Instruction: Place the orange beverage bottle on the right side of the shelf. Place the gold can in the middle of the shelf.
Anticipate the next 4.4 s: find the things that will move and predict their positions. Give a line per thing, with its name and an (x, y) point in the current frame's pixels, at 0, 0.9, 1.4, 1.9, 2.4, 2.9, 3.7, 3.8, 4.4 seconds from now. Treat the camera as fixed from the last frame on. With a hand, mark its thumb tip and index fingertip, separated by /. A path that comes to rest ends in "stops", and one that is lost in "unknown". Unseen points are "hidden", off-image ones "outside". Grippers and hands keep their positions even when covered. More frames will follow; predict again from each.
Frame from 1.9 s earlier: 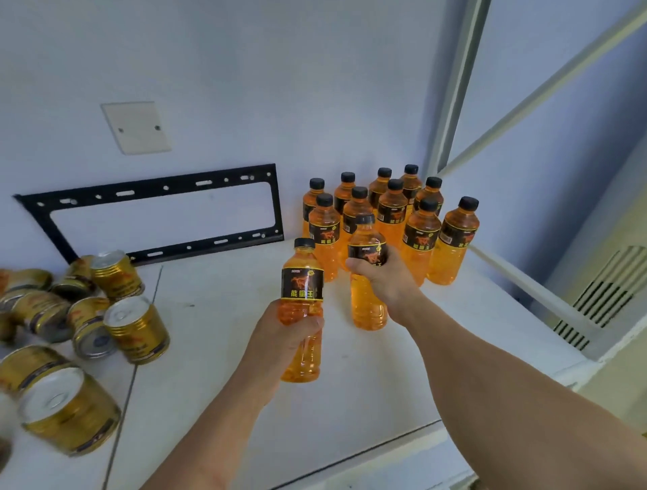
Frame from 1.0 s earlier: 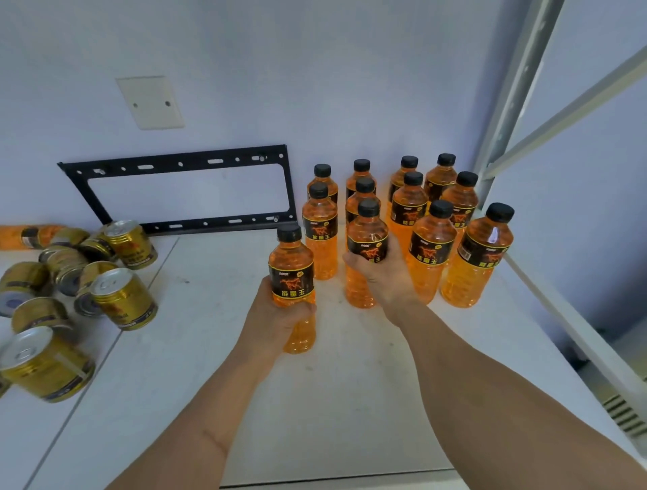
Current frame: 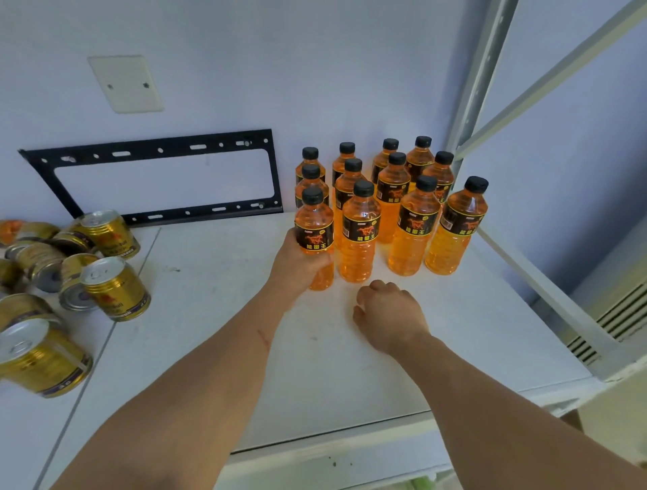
gold can: outside outside outside outside outside outside (168, 238) (186, 243) (205, 240)
gold can: (39, 265) (39, 265) (39, 265) (38, 269) (38, 275) outside (228, 211) (238, 215) (249, 215)
left hand: (343, 251)/(313, 226) (32, 380)/(33, 373) outside outside outside outside (185, 228)/(167, 223) (204, 231)/(182, 229) (222, 231)/(197, 227)
right hand: (357, 299)/(361, 296) (82, 375)/(98, 363) outside (35, 251)/(53, 253) outside/(47, 265) outside (205, 201)/(234, 196) (216, 206)/(244, 199) (229, 217)/(259, 198)

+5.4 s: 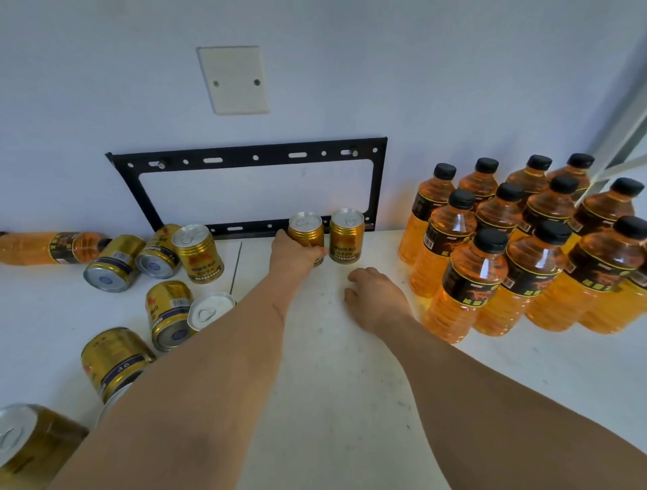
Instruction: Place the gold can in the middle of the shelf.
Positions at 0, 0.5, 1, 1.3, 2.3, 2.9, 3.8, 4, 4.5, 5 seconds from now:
gold can: (115, 263) (115, 263) (115, 263) (112, 264) (43, 295) (133, 249) (306, 304) (303, 298) (302, 281) (305, 269)
gold can: (161, 252) (161, 252) (161, 252) (154, 257) (134, 243) (256, 210) (355, 271) (352, 268) (352, 264) (352, 261)
left hand: (326, 248)/(291, 232) (210, 236)/(206, 240) (86, 254)/(76, 260) (103, 248)/(102, 267) (66, 290)/(58, 290) (170, 252)/(155, 222) (333, 308)/(300, 280) (329, 301)/(293, 274) (329, 288)/(286, 259) (329, 292)/(287, 263)
right hand: (348, 284)/(350, 272) (251, 251)/(258, 256) (129, 225)/(147, 225) (126, 228)/(147, 224) (108, 236)/(150, 232) (223, 202)/(272, 193) (333, 272)/(368, 242) (330, 273)/(364, 240) (338, 288)/(373, 261) (350, 324)/(359, 300)

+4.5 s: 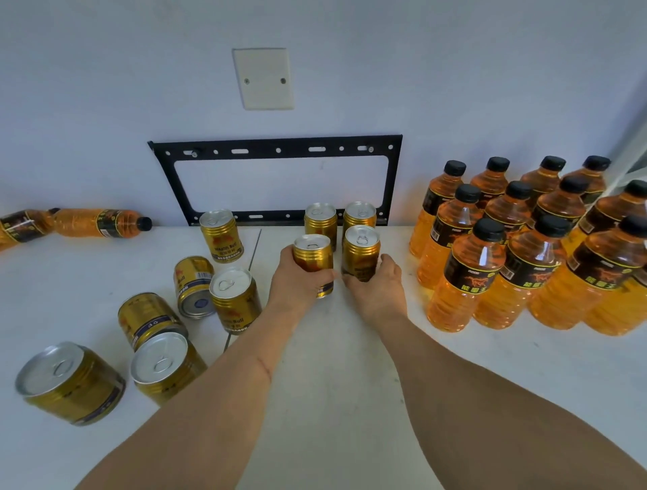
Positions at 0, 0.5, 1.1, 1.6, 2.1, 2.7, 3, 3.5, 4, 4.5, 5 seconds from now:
gold can: (313, 265) (317, 254) stops
gold can: (151, 321) (151, 321) (152, 325) (152, 329) (118, 317) (127, 255) (215, 276) (311, 359) (302, 340) (308, 315) (310, 295)
gold can: (195, 287) (195, 287) (195, 287) (202, 285) (218, 281) (239, 220) (308, 251) (365, 299) (366, 286) stops
left hand: (338, 272)/(300, 244) (338, 277)/(301, 248) (175, 250)/(169, 260) (145, 291)/(125, 303) (146, 289)/(126, 293) (161, 250)/(156, 243) (256, 280)/(239, 256) (348, 355)/(317, 317) (330, 336)/(302, 303) (338, 314)/(302, 279) (334, 308)/(297, 267)
right hand: (347, 274)/(382, 252) (356, 307)/(366, 286) (250, 272)/(260, 252) (167, 268)/(195, 275) (170, 286)/(210, 272) (198, 206)/(245, 201) (278, 231)/(317, 228) (337, 297)/(371, 271) (343, 292)/(378, 258) (365, 333)/(383, 312) (367, 347)/(373, 341)

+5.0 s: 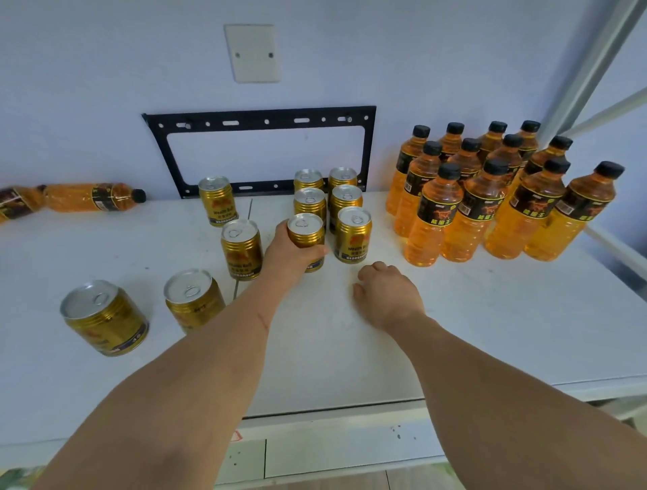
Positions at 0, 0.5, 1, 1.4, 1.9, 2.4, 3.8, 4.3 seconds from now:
gold can: (104, 317) (104, 317) (104, 317) (104, 313) (149, 333) (276, 312) (304, 274) (308, 277)
gold can: (194, 300) (194, 300) (194, 300) (197, 299) (259, 293) (363, 279) (365, 265) (365, 265)
left hand: (328, 249)/(293, 221) (273, 285)/(261, 276) (105, 326)/(30, 312) (136, 323)/(87, 296) (181, 340)/(140, 300) (308, 326)/(266, 280) (332, 286)/(287, 253) (280, 298)/(259, 280)
right hand: (358, 279)/(362, 277) (299, 312)/(298, 299) (176, 338)/(225, 273) (153, 316)/(228, 277) (231, 286)/(290, 264) (335, 278)/(384, 246) (351, 317)/(357, 315) (310, 341)/(316, 341)

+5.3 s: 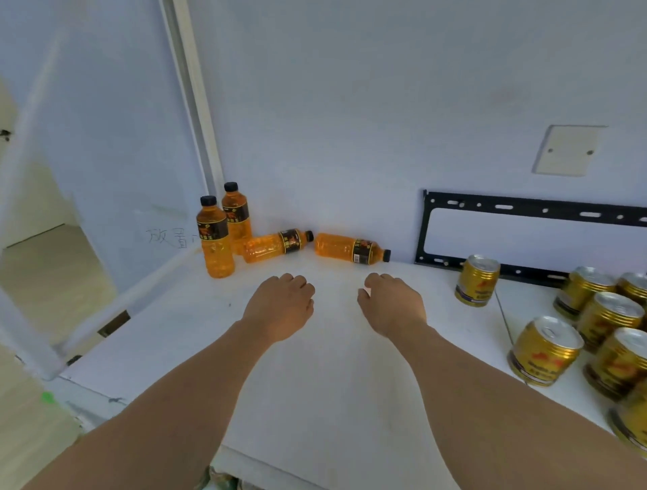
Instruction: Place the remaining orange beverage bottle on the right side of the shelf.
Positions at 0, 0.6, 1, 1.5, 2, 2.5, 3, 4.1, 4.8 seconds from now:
orange beverage bottle: (277, 245) (280, 237) (284, 245) (284, 257) (288, 283) (350, 376) outside outside outside
orange beverage bottle: (351, 249) (349, 245) (348, 248) (348, 247) (365, 263) (442, 341) outside outside outside
left hand: (314, 292)/(309, 286) (290, 245)/(276, 229) (287, 252)/(276, 238) (291, 261)/(277, 249) (304, 280)/(280, 278) (385, 381)/(363, 367) outside outside outside
right hand: (363, 283)/(367, 280) (352, 228)/(348, 256) (351, 235)/(351, 253) (342, 237)/(351, 251) (361, 247)/(368, 260) (439, 312)/(450, 326) outside outside outside

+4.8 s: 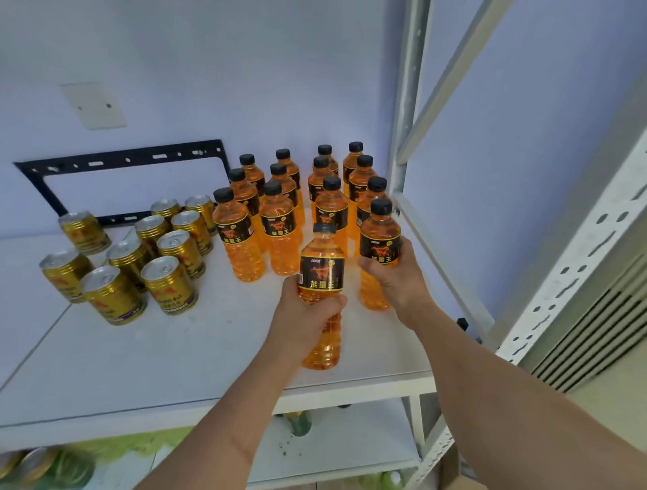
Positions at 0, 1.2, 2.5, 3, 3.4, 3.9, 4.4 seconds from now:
orange beverage bottle: (321, 296) (331, 260) hidden hidden hidden hidden hidden
left hand: (343, 294)/(317, 275) (352, 275)/(315, 250) outside outside outside outside outside
right hand: (357, 256)/(384, 233) (371, 330)/(372, 332) outside outside outside outside outside

